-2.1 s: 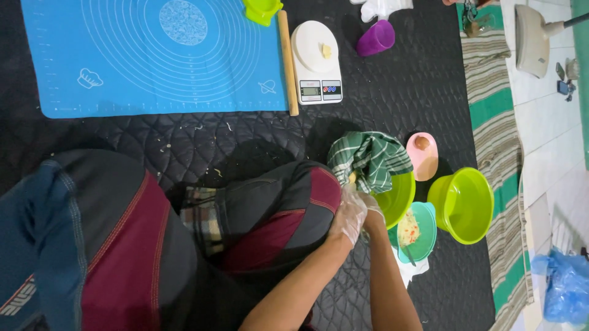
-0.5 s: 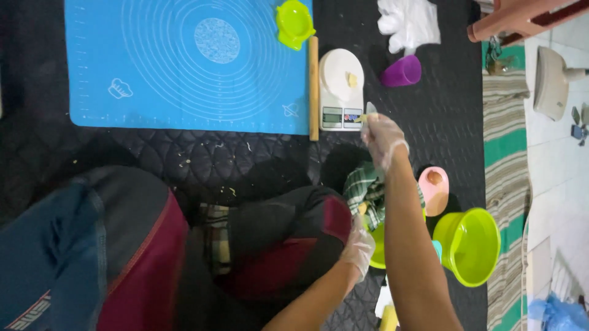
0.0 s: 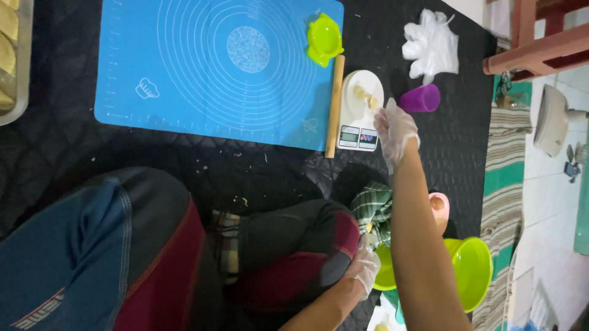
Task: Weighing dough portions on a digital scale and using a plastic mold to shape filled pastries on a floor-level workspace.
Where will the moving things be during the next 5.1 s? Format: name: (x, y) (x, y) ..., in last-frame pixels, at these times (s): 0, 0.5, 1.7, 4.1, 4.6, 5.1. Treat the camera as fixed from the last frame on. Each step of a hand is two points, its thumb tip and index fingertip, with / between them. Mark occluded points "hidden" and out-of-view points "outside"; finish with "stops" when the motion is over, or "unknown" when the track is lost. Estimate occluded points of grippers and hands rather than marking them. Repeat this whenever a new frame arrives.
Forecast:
green checked towel: (373, 210) (392, 207) (396, 209) (383, 213) (391, 212) (394, 209)
left hand: (373, 256)/(369, 232) (370, 252)/(372, 244) (368, 248)/(367, 237) (373, 258)/(373, 246) (368, 242)/(377, 233) (367, 251)/(367, 241)
right hand: (395, 101)/(387, 104) (382, 252)/(382, 247) (365, 260)/(376, 257) (401, 106)/(399, 102) (404, 230)/(398, 232) (380, 270)/(378, 263)

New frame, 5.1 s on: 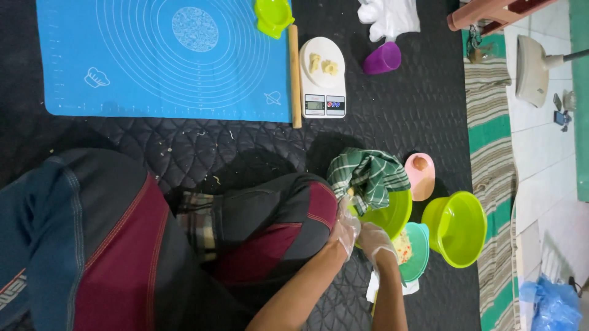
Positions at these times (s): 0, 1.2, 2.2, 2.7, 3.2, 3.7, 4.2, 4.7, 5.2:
pale yellow dough lump: (329, 67) (329, 67) (329, 67) (338, 79) (347, 92) (337, 113) (334, 125) (298, 147) (343, 80)
green checked towel: (366, 175) (364, 175) (341, 179) stops
left hand: (349, 221)/(349, 212) (223, 167)/(218, 157) (228, 157)/(221, 161) (223, 149)/(219, 153) (227, 156)/(223, 156) (222, 155)/(218, 155) (226, 152)/(219, 156) (233, 164)/(226, 160) (227, 167)/(217, 167)
right hand: (360, 235)/(358, 229) (393, 183)/(392, 175) (333, 81)/(341, 81) (314, 58)/(325, 56) (346, 96)/(344, 96) (337, 115)/(336, 112) (334, 124)/(334, 115) (301, 137)/(297, 134) (344, 82)/(351, 67)

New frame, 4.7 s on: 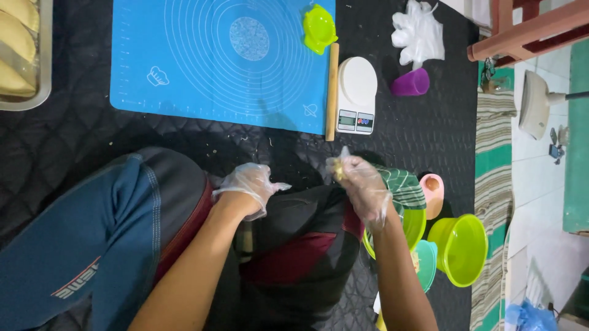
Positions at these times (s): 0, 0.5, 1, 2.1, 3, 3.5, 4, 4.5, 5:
pale yellow dough lump: (339, 170) (376, 108) (361, 94) stops
left hand: (281, 181)/(269, 175) (277, 184)/(263, 181) (270, 184)/(260, 185) (270, 185)/(256, 182) (271, 192)/(258, 183) (267, 194)/(257, 193) (273, 187)/(260, 188) stops
right hand: (344, 162)/(339, 157) (378, 111)/(385, 98) (393, 82)/(396, 82) (420, 188)/(428, 176) (382, 239)/(380, 241) (384, 125)/(383, 120) (376, 140)/(368, 133) (360, 150)/(354, 133) (364, 91)/(375, 90)

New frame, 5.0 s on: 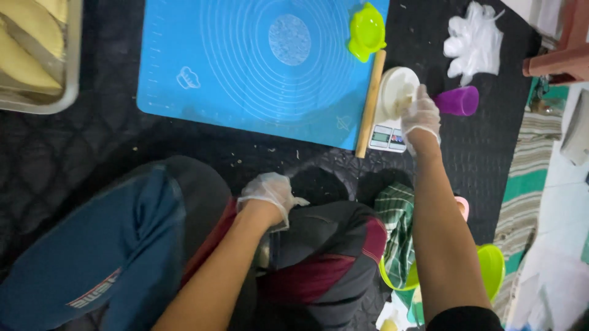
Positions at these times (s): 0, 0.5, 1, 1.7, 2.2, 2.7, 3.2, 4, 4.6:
pale yellow dough lump: (403, 104) (362, 151) (325, 166) (261, 193) (315, 229) (323, 218) (320, 232) stops
left hand: (289, 200)/(277, 199) (304, 173)/(297, 172) (271, 168)/(297, 153) (241, 145)/(260, 166) (331, 229)/(332, 198) (326, 210)/(331, 198) (322, 218)/(325, 209) (320, 212)/(319, 203) (329, 217)/(318, 205)
right hand: (403, 98)/(415, 99) (362, 148)/(358, 145) (268, 234)/(275, 191) (274, 275)/(271, 242) (337, 237)/(350, 216) (316, 240)/(331, 217) (323, 226)/(336, 212) (316, 225)/(326, 220) (331, 215)/(336, 211)

